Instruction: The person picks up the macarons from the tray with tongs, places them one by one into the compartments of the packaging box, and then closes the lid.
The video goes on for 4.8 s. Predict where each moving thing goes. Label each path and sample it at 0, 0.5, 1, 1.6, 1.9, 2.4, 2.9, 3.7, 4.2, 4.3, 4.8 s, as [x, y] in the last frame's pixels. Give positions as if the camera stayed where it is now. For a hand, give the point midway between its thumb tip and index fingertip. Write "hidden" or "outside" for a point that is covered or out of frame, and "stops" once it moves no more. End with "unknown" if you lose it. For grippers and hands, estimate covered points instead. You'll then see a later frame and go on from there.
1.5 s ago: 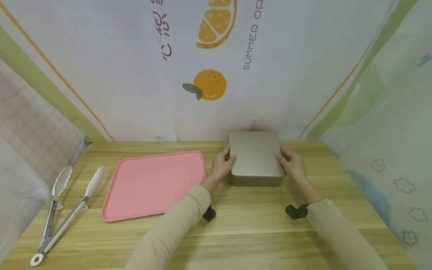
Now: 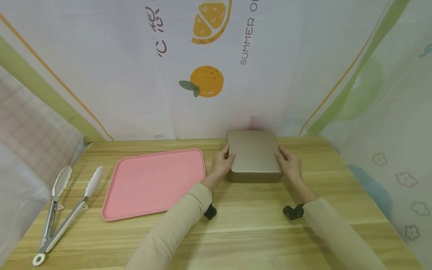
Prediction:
left hand: [228, 147] [228, 148] [228, 148] [228, 148] [228, 148] [228, 149] [228, 149] [228, 139] [226, 135] stops
right hand: [275, 150] [275, 150] [275, 150] [275, 150] [275, 149] [275, 150] [275, 150] [276, 140] [273, 137] stops

